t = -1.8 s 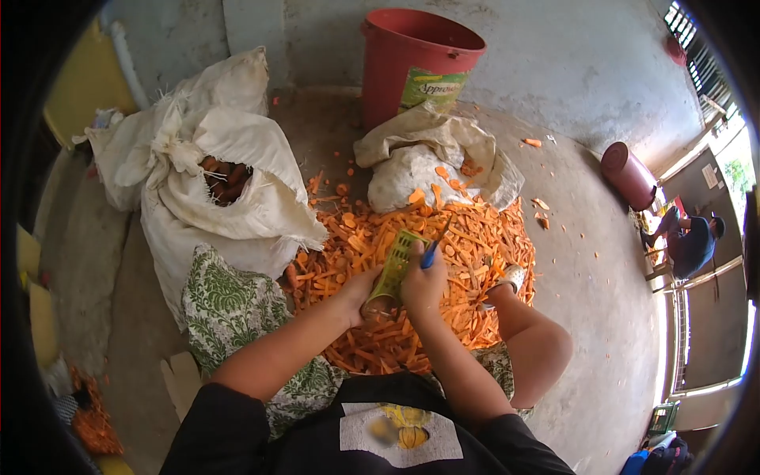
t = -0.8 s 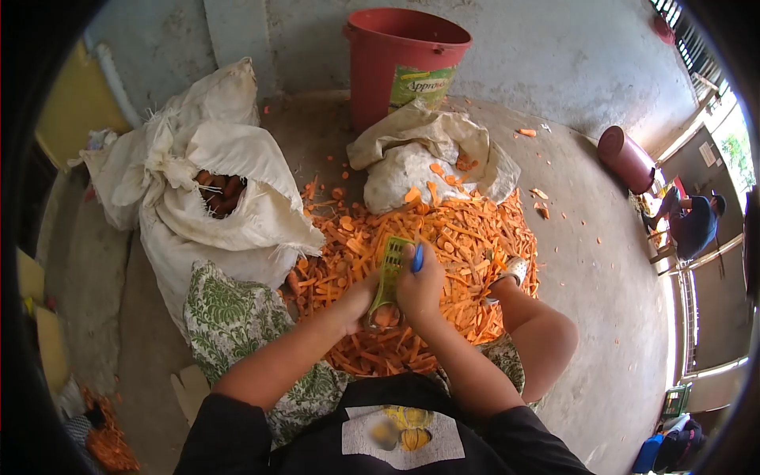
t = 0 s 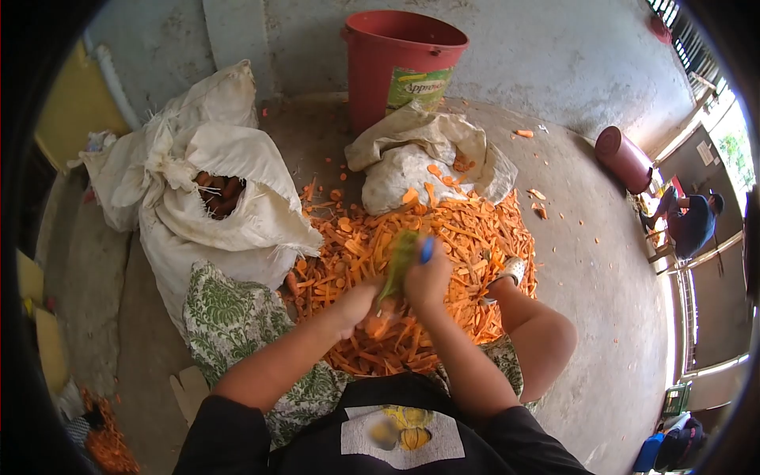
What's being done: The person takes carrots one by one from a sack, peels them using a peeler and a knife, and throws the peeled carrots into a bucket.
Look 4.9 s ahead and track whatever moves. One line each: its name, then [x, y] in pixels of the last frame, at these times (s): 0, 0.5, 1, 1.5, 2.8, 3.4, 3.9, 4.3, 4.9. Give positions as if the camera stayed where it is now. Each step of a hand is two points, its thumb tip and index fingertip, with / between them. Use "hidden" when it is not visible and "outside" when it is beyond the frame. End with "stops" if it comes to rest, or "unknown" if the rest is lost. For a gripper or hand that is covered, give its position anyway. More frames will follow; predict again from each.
large carrot: [382, 313] [384, 303] [403, 304] [397, 308] [398, 277] [393, 271] [396, 276] [400, 259] [399, 268]
green grater-style peeler: [398, 268] [412, 264] [485, 228] [439, 231] [441, 295] [412, 302] [422, 293] [430, 315] [438, 283]
blue-handled knife: [427, 247] [448, 250] [514, 225] [466, 219] [442, 263] [437, 260] [436, 254] [419, 266] [442, 254]
left hand: [381, 275]/[401, 290] [382, 275]/[404, 292] [396, 290]/[412, 310] [389, 289]/[404, 312] [400, 301]/[398, 284] [401, 276]/[407, 262] [408, 302]/[405, 286] [398, 295]/[393, 286] [408, 298]/[403, 269]
right hand: [418, 242]/[422, 244] [433, 239]/[431, 248] [507, 216]/[498, 227] [458, 217]/[461, 221] [438, 269]/[443, 277] [417, 267]/[408, 268] [427, 264]/[428, 268] [429, 278]/[440, 275] [446, 261]/[449, 261]

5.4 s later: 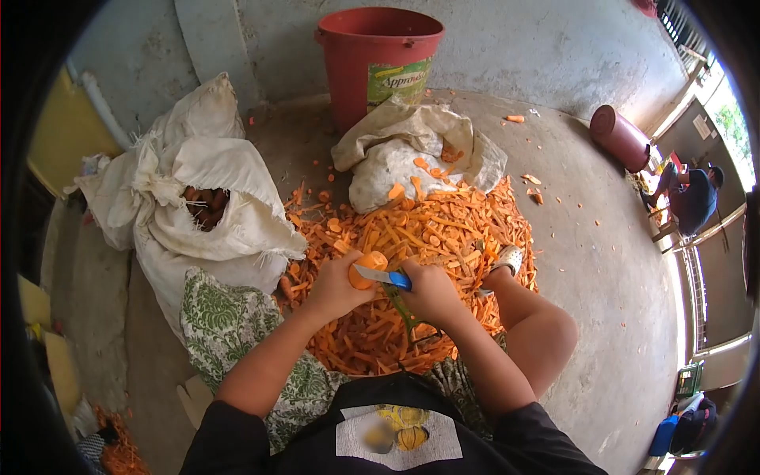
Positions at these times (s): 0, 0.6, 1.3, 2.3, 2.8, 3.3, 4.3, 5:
large carrot: [366, 270] [364, 319] [383, 24] hidden hidden hidden hidden hidden
large carrot: hidden hidden hidden hidden hidden [194, 171] [349, 277] [349, 298]
green grater-style peeler: [404, 311] [443, 280] [451, 269] [454, 257] [450, 256] [450, 255] [379, 240] [353, 257]
blue-handled knife: [389, 278] [444, 246] [457, 235] [463, 229] [453, 229] [454, 227] [425, 207] [390, 222]
left hand: [376, 286]/[370, 267] [362, 335]/[366, 315] [269, 118]/[266, 113] [215, 223]/[213, 213] [214, 193]/[217, 198] [182, 174]/[179, 173] [339, 250]/[367, 263] [346, 260]/[362, 263]
right hand: [398, 284]/[407, 277] [444, 257]/[452, 266] [449, 243]/[455, 249] [457, 234]/[465, 239] [450, 234]/[459, 238] [451, 233]/[460, 237] [399, 209]/[392, 227] [369, 223]/[371, 243]

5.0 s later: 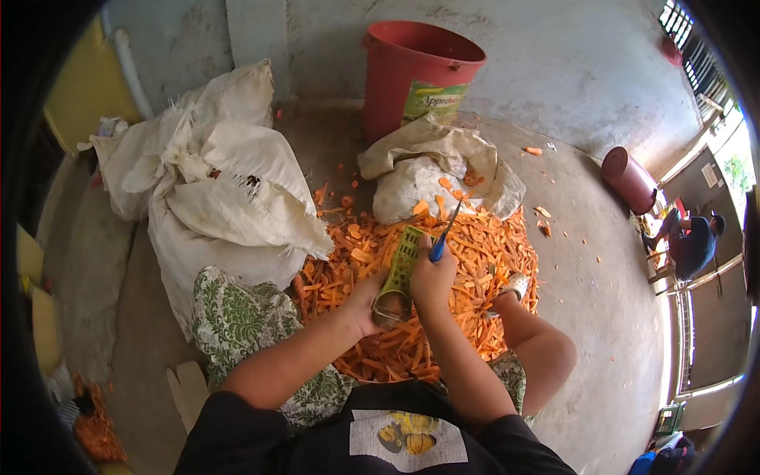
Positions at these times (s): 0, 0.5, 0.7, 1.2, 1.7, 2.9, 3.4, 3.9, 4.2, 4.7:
large carrot: [391, 305] [405, 302] [390, 299] [396, 298] [404, 301] [403, 298] [399, 306] [394, 313] [403, 298] [409, 311]
green grater-style peeler: [403, 266] [474, 220] [411, 260] [436, 244] [462, 229] [466, 231] [433, 238] [400, 275] [478, 231] [477, 227]
blue-handled knife: [443, 239] [507, 210] [447, 242] [476, 225] [501, 216] [506, 220] [465, 224] [431, 258] [518, 224] [510, 220]
left hand: [392, 269]/[408, 273] [404, 277]/[418, 294] [390, 266]/[407, 278] [400, 267]/[417, 285] [407, 275]/[421, 298] [400, 273]/[415, 291] [400, 278]/[412, 298] [396, 271]/[414, 288] [404, 275]/[420, 302] [413, 286]/[425, 307]
right hand: [424, 236]/[421, 256] [492, 201]/[482, 216] [431, 233]/[425, 246] [457, 222]/[449, 236] [489, 212]/[479, 226] [491, 213]/[480, 226] [453, 217]/[453, 225] [419, 260]/[424, 260] [502, 218]/[492, 228] [499, 210]/[490, 223]

